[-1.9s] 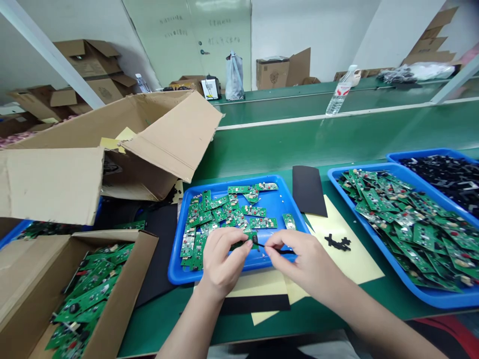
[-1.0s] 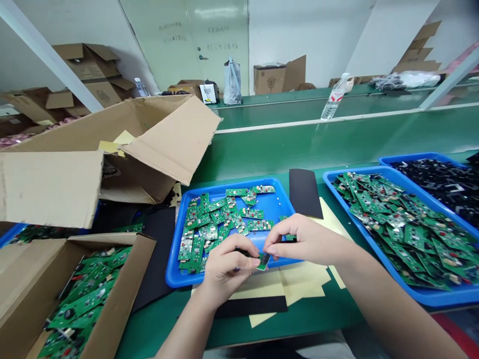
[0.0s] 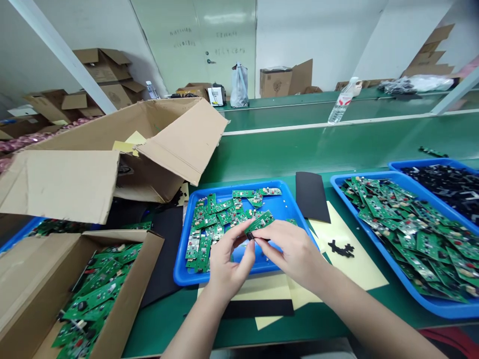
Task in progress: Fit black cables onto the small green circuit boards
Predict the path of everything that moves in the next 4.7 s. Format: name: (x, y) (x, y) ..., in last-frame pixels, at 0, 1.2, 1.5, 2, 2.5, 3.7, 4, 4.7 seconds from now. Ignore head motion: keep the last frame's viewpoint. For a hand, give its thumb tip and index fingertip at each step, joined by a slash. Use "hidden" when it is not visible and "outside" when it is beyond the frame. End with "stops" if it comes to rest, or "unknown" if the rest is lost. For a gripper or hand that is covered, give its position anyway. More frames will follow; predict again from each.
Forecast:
small green circuit board: (259, 223) (263, 240) (271, 230) (268, 232) (265, 233) hidden hidden hidden
thin black strip: (256, 238) (292, 218) (300, 214) (299, 228) (296, 241) hidden hidden hidden
left hand: (252, 243)/(252, 222) (257, 246)/(262, 244) (257, 243)/(256, 235) (251, 239)/(257, 235) (251, 235)/(252, 224) (263, 231)/(255, 213) (262, 233)/(257, 220) (249, 230)/(253, 223)
right hand: (260, 240)/(251, 242) (272, 223)/(266, 233) (288, 225)/(291, 210) (286, 236)/(292, 222) (282, 246)/(286, 230) (405, 208)/(417, 200) (437, 211)/(447, 207) (275, 232)/(264, 218)

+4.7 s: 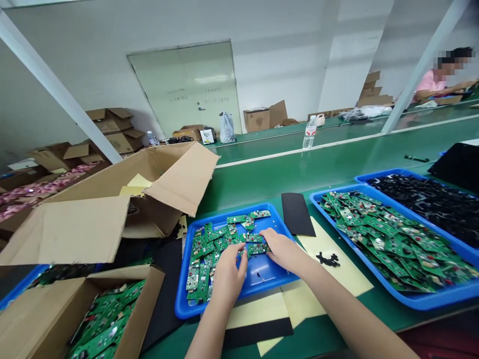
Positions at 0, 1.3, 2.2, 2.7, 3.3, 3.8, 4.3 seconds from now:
small green circuit board: (257, 248) (234, 265) hidden hidden (241, 273) (246, 274) (244, 265)
thin black strip: hidden (265, 259) hidden hidden (264, 278) (267, 299) (274, 279)

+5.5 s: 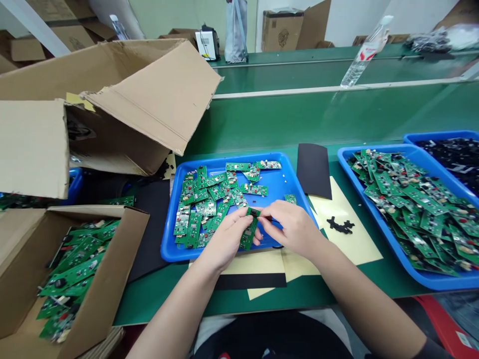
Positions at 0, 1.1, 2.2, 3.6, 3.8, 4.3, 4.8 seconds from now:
small green circuit board: (249, 228) (251, 227) (256, 223) (243, 207) (246, 211) (257, 216) (257, 214)
thin black strip: (263, 216) (263, 214) (262, 208) (260, 212) (277, 222) (288, 237) (285, 239)
left hand: (258, 217)/(267, 217) (259, 214)/(265, 214) (262, 216)/(261, 236) (248, 212)/(249, 193) (251, 218)/(253, 198) (252, 221)/(262, 213) (253, 221)/(262, 211)
right hand: (262, 218)/(261, 226) (263, 215)/(263, 221) (268, 211)/(255, 194) (270, 221)/(262, 221) (320, 213)/(316, 180) (273, 226)/(256, 209) (267, 228)/(254, 203)

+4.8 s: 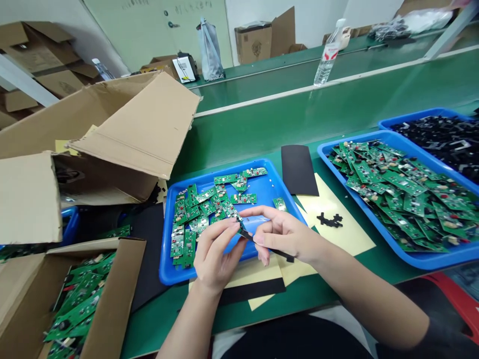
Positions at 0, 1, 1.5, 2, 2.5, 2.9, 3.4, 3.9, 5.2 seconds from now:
small green circuit board: (241, 227) (247, 235) (251, 234) (249, 241) (249, 244) (252, 244) (248, 235) (252, 240) (249, 236)
thin black strip: (269, 247) (282, 257) (258, 233) hidden hidden hidden (263, 259) hidden (271, 237)
left hand: (241, 234)/(242, 225) (250, 243)/(246, 226) (252, 242)/(247, 217) (246, 233)/(247, 215) (246, 237)/(250, 218) (248, 241)/(249, 224) (247, 237)/(244, 213) (252, 242)/(251, 227) (249, 240)/(257, 231)
right hand: (251, 240)/(239, 216) (253, 236)/(251, 238) (256, 229)/(251, 234) (256, 226)/(248, 230) (258, 222)/(248, 226) (261, 223)/(250, 226) (257, 228)/(257, 239) (260, 223)/(254, 228) (311, 190)/(295, 180)

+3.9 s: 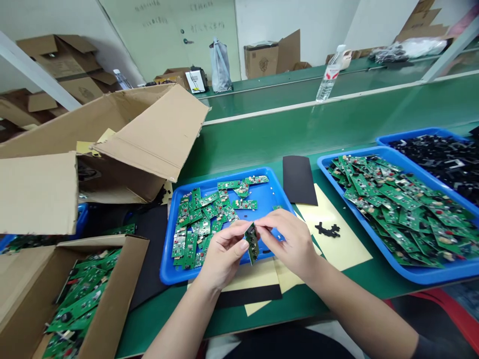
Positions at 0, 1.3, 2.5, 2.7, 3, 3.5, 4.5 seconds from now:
small green circuit board: (251, 242) (249, 238) (238, 235) (240, 235) (244, 240) (249, 249) (246, 230)
thin black strip: hidden (269, 241) (255, 243) (260, 241) (260, 239) (258, 236) (252, 232)
left hand: (251, 244)/(251, 230) (249, 243)/(257, 234) (237, 238)/(242, 243) (239, 240)/(243, 248) (243, 243)/(246, 253) (246, 248)/(244, 261) (241, 240)/(245, 221)
right hand: (259, 226)/(254, 231) (308, 198)/(293, 188) (253, 245)/(253, 249) (256, 236)/(256, 241) (256, 235)/(256, 240) (254, 245)/(255, 247) (253, 237)/(252, 244)

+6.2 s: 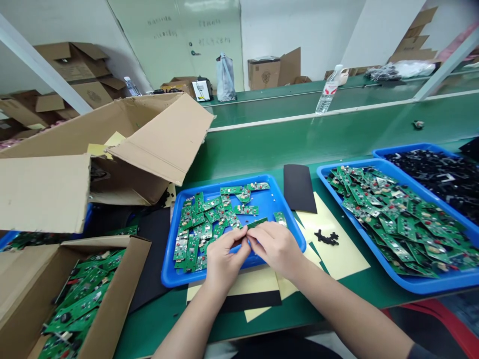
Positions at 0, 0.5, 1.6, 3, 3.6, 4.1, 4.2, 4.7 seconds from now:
small green circuit board: (256, 224) (262, 230) (242, 215) hidden hidden hidden hidden hidden
small green circuit board: (280, 219) hidden hidden (275, 219) (243, 218) (240, 237) (238, 236) (239, 222)
thin black strip: hidden (277, 223) (269, 210) hidden (257, 221) (258, 223) (256, 222) (250, 244)
left hand: (246, 239)/(251, 229) (248, 240)/(253, 231) (231, 222)/(223, 205) (236, 230)/(238, 214) (230, 217)/(243, 227) (241, 242)/(249, 224) (238, 239)/(248, 225) (248, 235)/(245, 242)
right hand: (251, 234)/(248, 243) (266, 219)/(260, 226) (255, 217)/(260, 202) (280, 226)/(273, 216) (261, 222)/(247, 215) (261, 232)/(252, 216) (263, 231)/(252, 215) (255, 243)/(241, 232)

